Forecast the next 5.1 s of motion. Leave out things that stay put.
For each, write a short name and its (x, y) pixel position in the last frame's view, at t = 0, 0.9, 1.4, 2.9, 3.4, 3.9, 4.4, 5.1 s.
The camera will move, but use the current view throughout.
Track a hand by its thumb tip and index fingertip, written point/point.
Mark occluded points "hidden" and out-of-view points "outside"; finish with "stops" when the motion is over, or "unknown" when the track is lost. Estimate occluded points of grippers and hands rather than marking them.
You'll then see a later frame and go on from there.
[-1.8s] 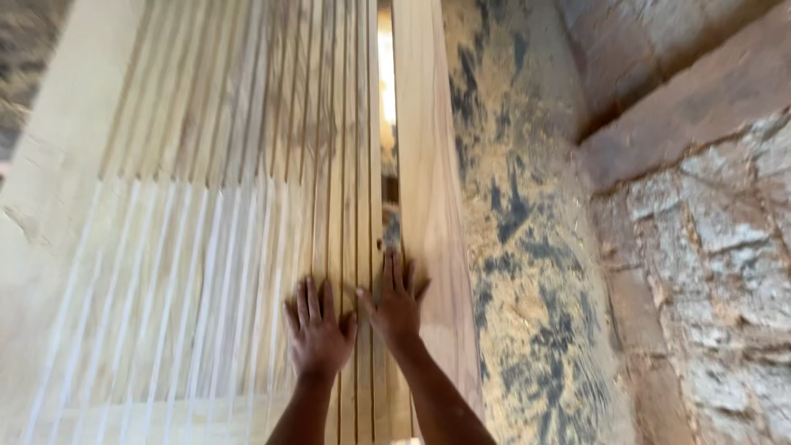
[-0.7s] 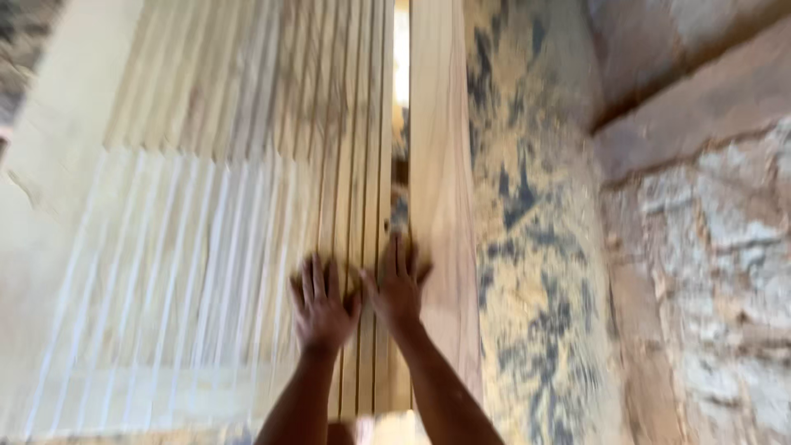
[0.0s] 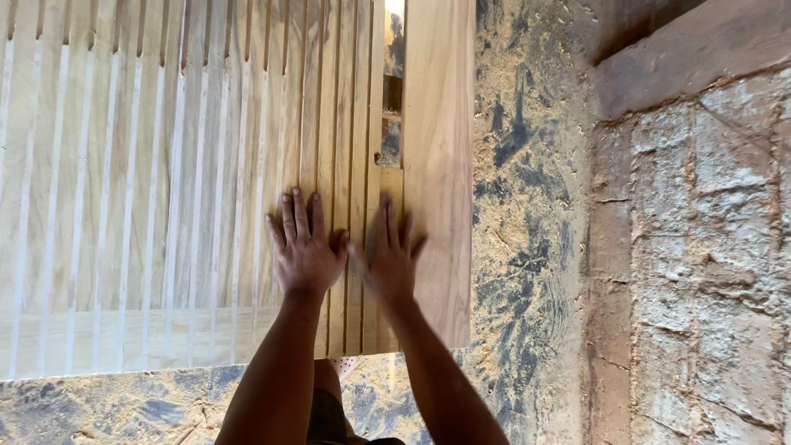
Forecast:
small piece of brown sandpaper: (386, 198) (390, 166) (395, 166) (398, 156) (398, 164) (398, 180) (399, 177) (394, 221)
right hand: (350, 241)/(385, 201) (352, 204)/(389, 170) (354, 211)/(392, 175) (357, 205)/(400, 164) (357, 212)/(398, 173) (355, 231)/(400, 190) (356, 222)/(400, 182) (355, 269)/(399, 228)

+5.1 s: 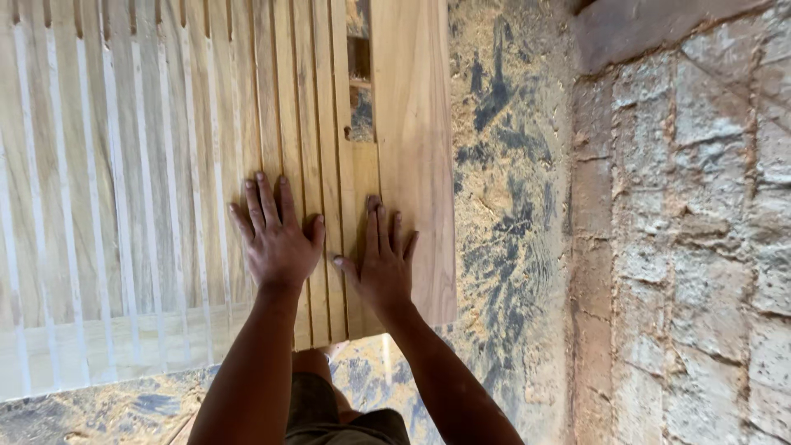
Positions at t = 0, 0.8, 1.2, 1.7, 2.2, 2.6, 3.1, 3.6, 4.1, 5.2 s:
small piece of brown sandpaper: (372, 200) (363, 135) (363, 138) (364, 187) (364, 233) (366, 233) (364, 202) (369, 167) (372, 150) (375, 147)
right hand: (334, 255)/(378, 207) (324, 192)/(365, 148) (325, 197)/(362, 152) (325, 241)/(361, 193) (327, 288)/(365, 236) (328, 296)/(367, 243) (325, 257)/(366, 208) (330, 225)/(370, 178) (331, 206)/(373, 162) (333, 199)/(376, 158)

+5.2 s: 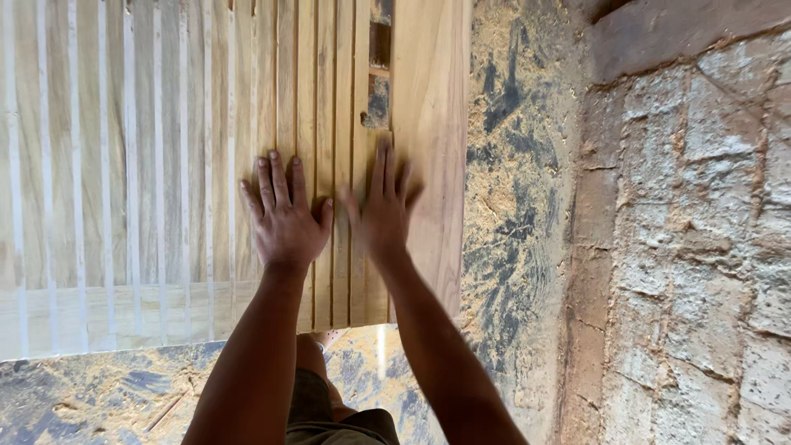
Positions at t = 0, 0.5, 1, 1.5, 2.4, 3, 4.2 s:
small piece of brown sandpaper: (384, 138) (386, 126) (371, 225) (373, 222) (372, 290) (376, 295) (373, 253)
right hand: (339, 186)/(384, 149) (340, 172)/(385, 134) (330, 275)/(373, 232) (330, 271)/(370, 226) (337, 346)/(373, 299) (374, 303)/(380, 303) (371, 250)/(374, 250)

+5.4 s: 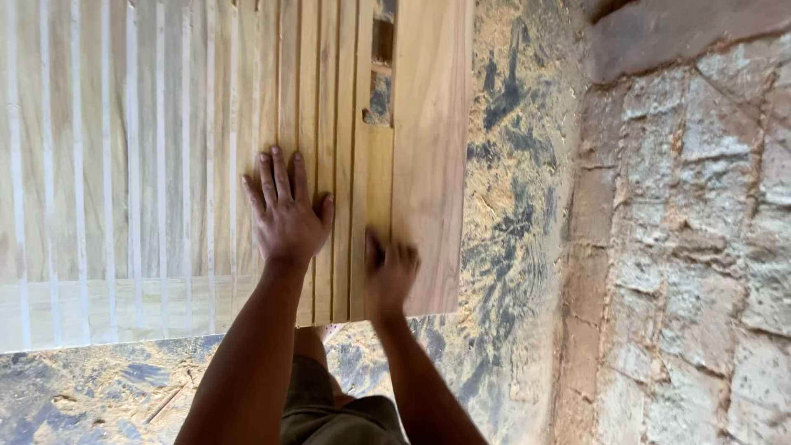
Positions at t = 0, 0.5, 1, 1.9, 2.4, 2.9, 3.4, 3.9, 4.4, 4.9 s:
small piece of brown sandpaper: (372, 239) (371, 225) (375, 196) (373, 276) (378, 210) (380, 163) (382, 131) (383, 121) (386, 125) (386, 133)
right hand: (369, 242)/(371, 235) (370, 226)/(374, 220) (372, 201)/(382, 204) (364, 285)/(377, 267) (333, 251)/(378, 212) (334, 206)/(379, 170) (337, 172)/(383, 136) (339, 161)/(382, 127) (339, 166)/(387, 130) (342, 171)/(387, 138)

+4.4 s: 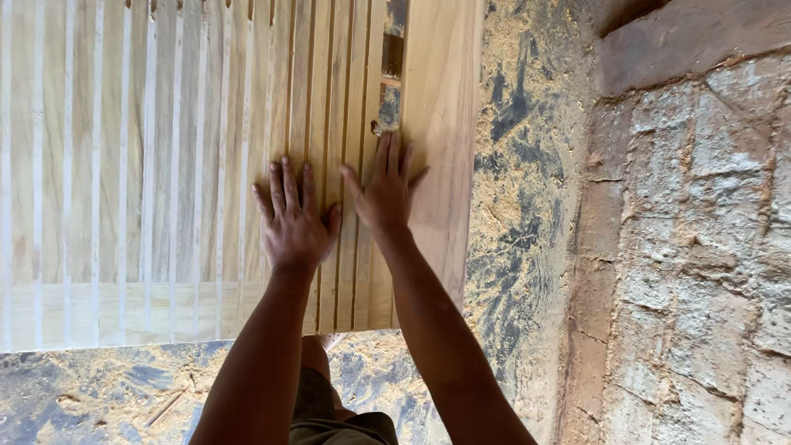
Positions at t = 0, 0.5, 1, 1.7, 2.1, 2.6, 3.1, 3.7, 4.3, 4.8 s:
small piece of brown sandpaper: (389, 133) (390, 142) (393, 159) (397, 132) (394, 138) (387, 286) (391, 246) (392, 194) (401, 127) (399, 139)
right hand: (343, 172)/(391, 138) (345, 178)/(390, 146) (347, 192)/(392, 157) (346, 172)/(394, 140) (348, 172)/(394, 138) (339, 327)/(385, 285) (343, 283)/(389, 244) (347, 231)/(393, 194) (351, 157)/(402, 129) (350, 173)/(398, 142)

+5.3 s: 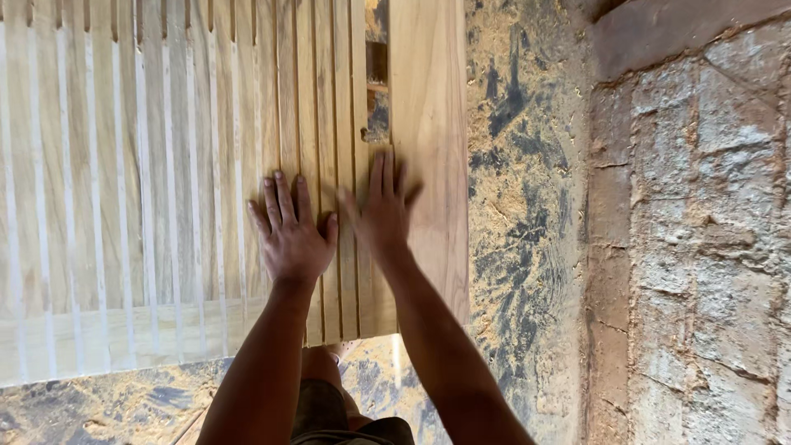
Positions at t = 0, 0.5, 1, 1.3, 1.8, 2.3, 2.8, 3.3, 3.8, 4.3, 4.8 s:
small piece of brown sandpaper: (383, 151) (380, 143) (382, 147) (380, 223) (384, 227) (382, 239) (382, 273) (383, 287) (383, 279) (385, 255) (387, 258)
right hand: (341, 190)/(382, 154) (337, 182)/(380, 148) (339, 185)/(383, 152) (336, 269)/(378, 228) (341, 270)/(383, 228) (337, 288)/(381, 241) (336, 322)/(380, 276) (339, 338)/(381, 286) (342, 331)/(383, 282) (341, 303)/(383, 258) (343, 313)/(386, 263)

